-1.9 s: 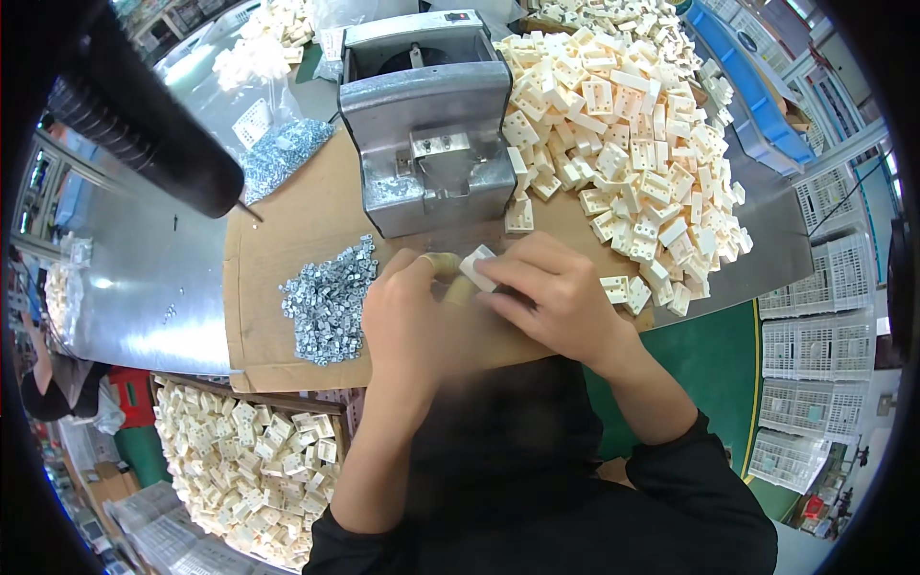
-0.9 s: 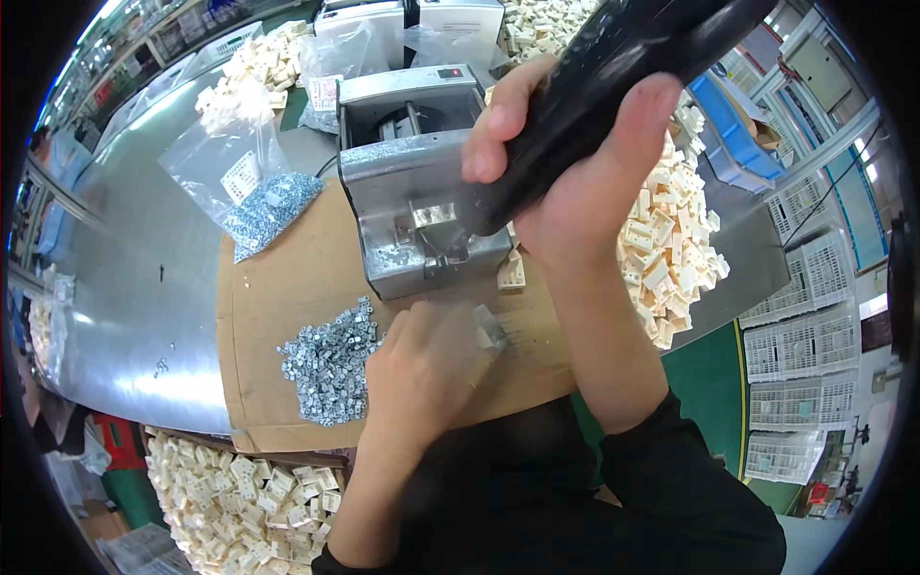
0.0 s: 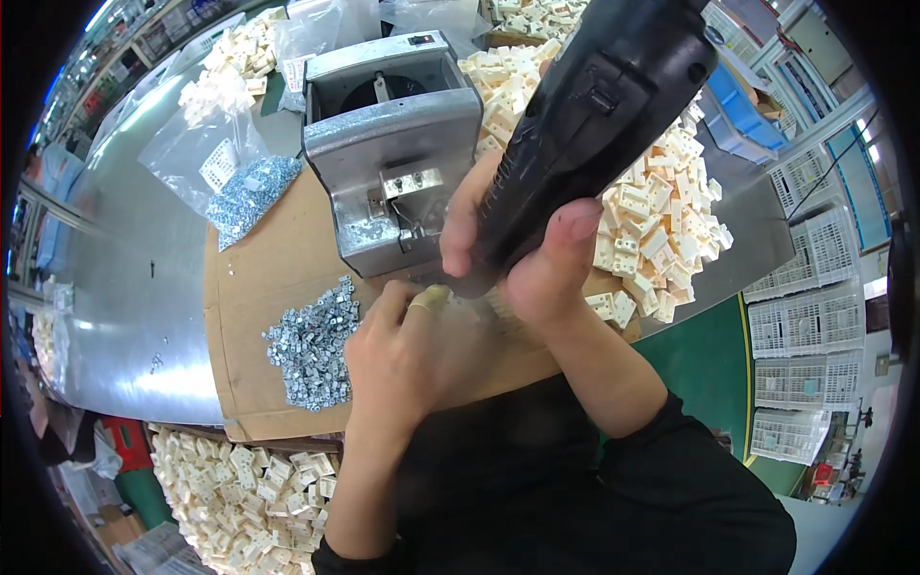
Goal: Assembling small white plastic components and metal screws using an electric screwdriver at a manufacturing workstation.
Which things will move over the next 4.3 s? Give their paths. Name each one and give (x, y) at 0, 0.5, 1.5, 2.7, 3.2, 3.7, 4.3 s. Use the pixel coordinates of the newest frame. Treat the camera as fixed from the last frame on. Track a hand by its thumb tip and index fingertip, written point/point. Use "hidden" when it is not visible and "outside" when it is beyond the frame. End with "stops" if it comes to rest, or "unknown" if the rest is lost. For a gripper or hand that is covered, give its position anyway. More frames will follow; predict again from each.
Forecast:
black electric screwdriver: (589, 122) (474, 116) (380, 63) stops
white plastic socket block: (463, 310) (382, 382) (267, 478) hidden hidden hidden hidden
white plastic socket block: (601, 305) (601, 305) (601, 311) (483, 263) (469, 279) (461, 295) (463, 307)
left hand: (467, 328)/(430, 297) (458, 323)/(430, 299) (285, 469)/(261, 481) (395, 313)/(385, 300) (443, 301)/(435, 286) (436, 313)/(425, 302) (473, 344)/(442, 284)
right hand: (596, 216)/(522, 94) (454, 238)/(443, 101) (599, 293)/(588, 257) (487, 272)/(481, 246) (473, 289)/(474, 265) (475, 315)/(467, 292) (177, 252)/(231, 35)

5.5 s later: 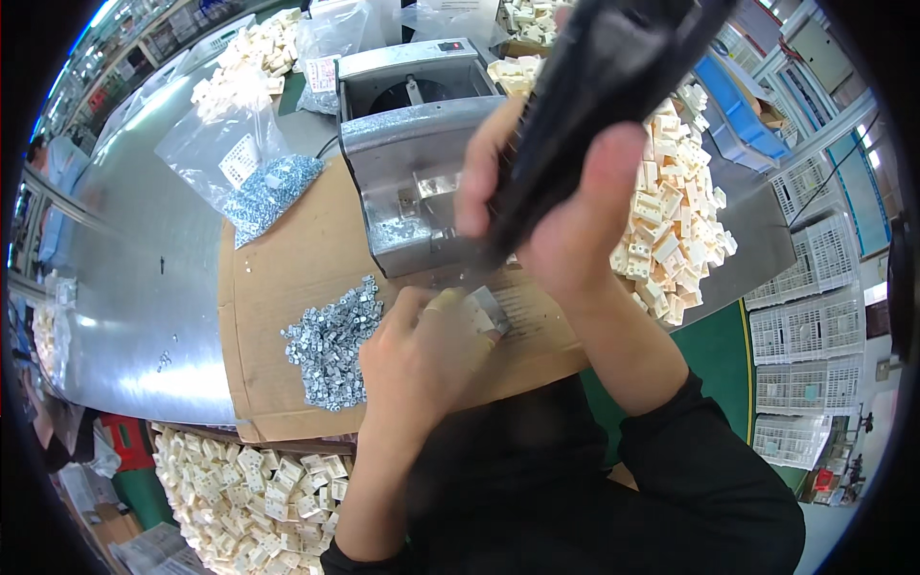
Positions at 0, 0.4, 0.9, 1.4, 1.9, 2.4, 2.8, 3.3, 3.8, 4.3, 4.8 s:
black electric screwdriver: (589, 101) (573, 132) (457, 123) (433, 82) (374, 104) (374, 104) (374, 104) (374, 104) (374, 104) (374, 104) (484, 81)
white plastic socket block: (476, 313) (479, 316) (455, 325) (429, 335) hidden hidden hidden hidden hidden hidden hidden
white plastic socket block: (639, 313) (639, 313) (639, 313) (639, 313) (630, 313) (617, 379) (564, 343) (496, 288) (475, 304) (479, 316) (472, 317)
left hand: (484, 334)/(460, 298) (483, 331)/(448, 301) (475, 326)/(447, 308) (455, 336)/(409, 345) (266, 489)/(239, 490) (378, 361)/(383, 350) (386, 357)/(386, 344) (447, 310)/(440, 294) (447, 321)/(438, 307) (488, 350)/(451, 295) (476, 341)/(459, 282)
right hand: (661, 133)/(516, 63) (586, 221)/(517, 124) (483, 231)/(460, 127) (603, 212)/(574, 109) (643, 328)/(626, 304) (628, 387)/(606, 349) (577, 323)/(541, 313) (496, 294)/(487, 257) (485, 321)/(480, 297) (330, 285)/(336, 76) outside

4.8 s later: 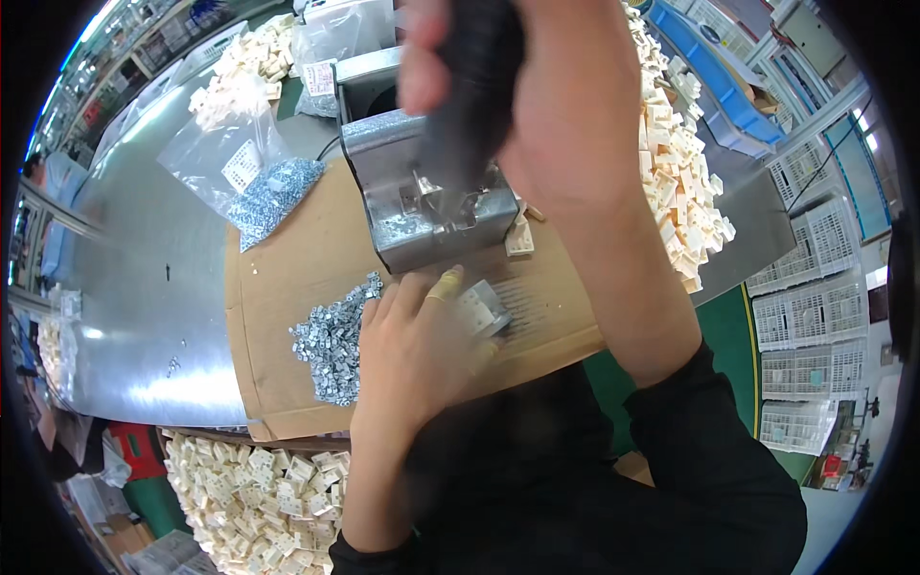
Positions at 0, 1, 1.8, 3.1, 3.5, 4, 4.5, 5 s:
black electric screwdriver: (474, 79) (564, 132) (357, 122) (163, 120) stops
white plastic socket block: hidden hidden hidden (537, 278) (549, 284) (492, 271) (483, 287) (469, 300)
left hand: (478, 333)/(458, 276) (477, 326)/(447, 296) (471, 317)/(446, 291) (380, 345)/(373, 332) (390, 334)/(384, 325) (457, 310)/(456, 295) (456, 311)/(456, 301) (450, 343)/(433, 297)
right hand: outside (603, 197)/(488, 164) (434, 256)/(406, 134) (543, 289)/(545, 271) (550, 298)/(544, 267) (494, 283)/(492, 259) (494, 303)/(486, 276) (482, 337)/(476, 317)

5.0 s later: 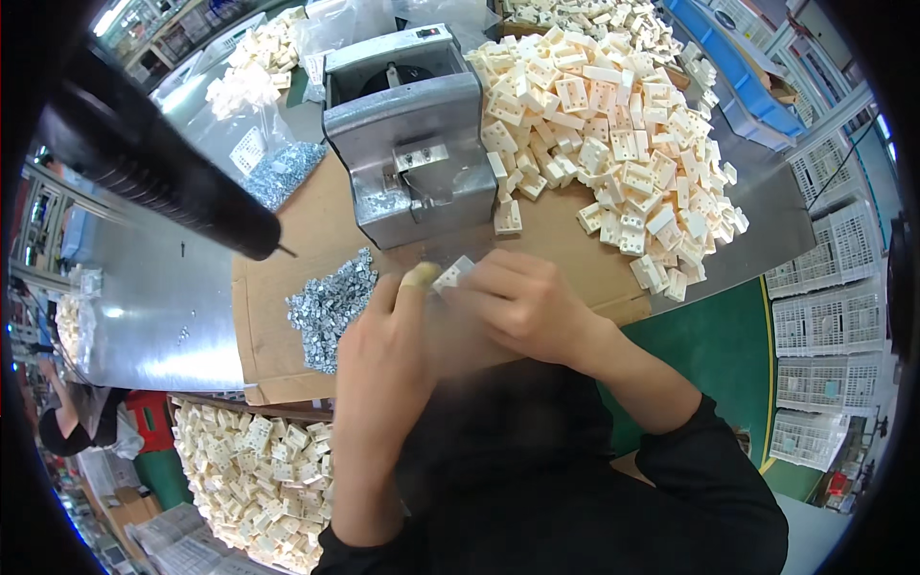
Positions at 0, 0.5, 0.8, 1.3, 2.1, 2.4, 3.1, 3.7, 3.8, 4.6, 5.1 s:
black electric screwdriver: (155, 161) (112, 134) (450, 66) (478, 69) (563, 112) (522, 104) (504, 95) (370, 85) stops
white plastic socket block: (453, 277) (456, 283) (459, 286) (461, 284) (461, 289) (455, 290) (440, 293) hidden hidden hidden hidden
white plastic socket block: hidden hidden hidden hidden hidden hidden hidden (586, 222) (584, 222) (535, 277) (499, 266)
left hand: (435, 320)/(417, 273) (478, 316)/(441, 268) (472, 306)/(449, 256) (470, 307)/(443, 264) (472, 303)/(436, 272) (471, 299)/(438, 287) (447, 300)/(410, 303) (307, 395)/(292, 382) (345, 348)/(332, 329) (358, 290)/(353, 277) (390, 297)/(389, 283)
right hand: (464, 314)/(456, 294) (149, 277)/(168, 103) (295, 0)/outside outside (521, 163)/(431, 156) (467, 178)/(416, 134) (533, 156)/(496, 73) (600, 226)/(592, 213) (596, 231)/(582, 209) (528, 292)/(524, 257) (501, 272)/(484, 243)

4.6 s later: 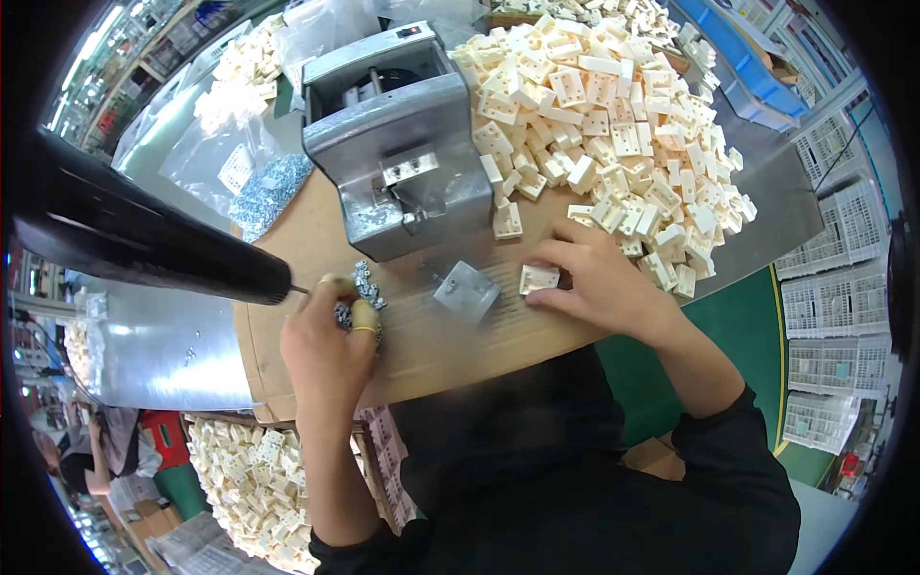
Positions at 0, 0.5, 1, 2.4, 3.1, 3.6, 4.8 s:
black electric screwdriver: (144, 230) (144, 230) (144, 230) (200, 117) (454, 52) (574, 115) (349, 116)
white plastic socket block: (539, 280) (501, 273) (472, 264) (467, 290) (467, 285) (464, 291) hidden
left hand: (358, 304)/(353, 290) (391, 310)/(389, 294) (438, 292)/(430, 274) (485, 316)/(444, 277) (475, 308)/(446, 273) (476, 308)/(437, 275) (453, 294)/(437, 296)
right hand: (533, 296)/(527, 260) (503, 280)/(485, 250) (467, 267)/(460, 237) (205, 272)/(211, 61) outside/(403, 89) (598, 192)/(535, 35) (352, 225)/(347, 130)

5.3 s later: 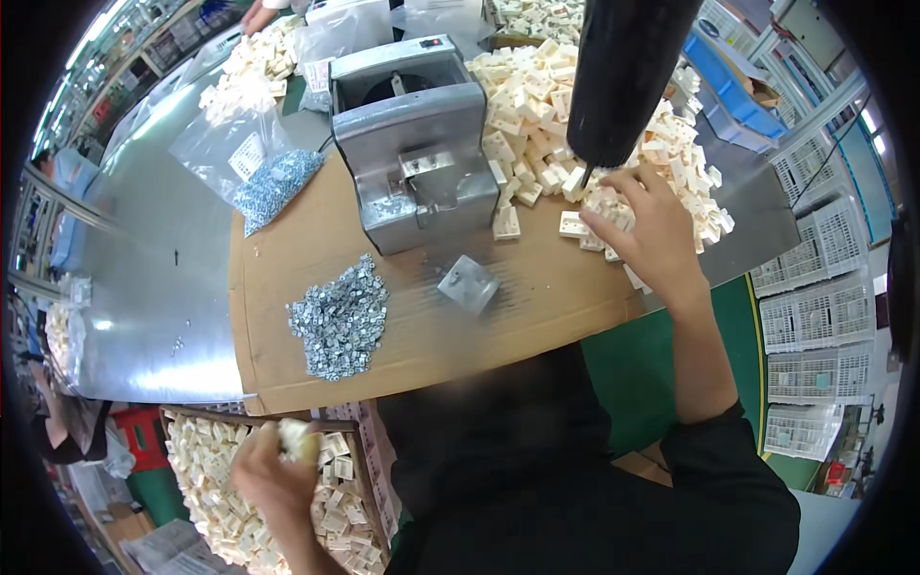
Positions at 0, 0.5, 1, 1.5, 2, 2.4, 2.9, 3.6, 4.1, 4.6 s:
black electric screwdriver: (625, 72) (625, 72) (625, 72) (625, 72) (625, 72) (625, 72) (542, 66) (498, 83) (517, 101) (412, 112)
white plastic socket block: hidden (598, 232) (523, 264) (471, 262) (459, 277) (456, 289) (467, 285) (464, 281) (467, 287) (378, 368)
left hand: (315, 421)/(286, 453) (369, 329)/(358, 314) (396, 297)/(389, 287) (450, 287)/(440, 274) (439, 293)/(424, 279) (468, 326)/(433, 275) (477, 307)/(451, 259) (474, 302)/(442, 266) (473, 297)/(437, 276) (475, 293)/(448, 277)
right hand: (592, 208)/(605, 182) (589, 255)/(595, 217) (526, 269)/(519, 238) (473, 273)/(471, 251) (473, 297)/(460, 274) (411, 228)/(431, 113) outside (516, 64)/(427, 82) (476, 156)/(462, 93) (411, 184)/(402, 99)

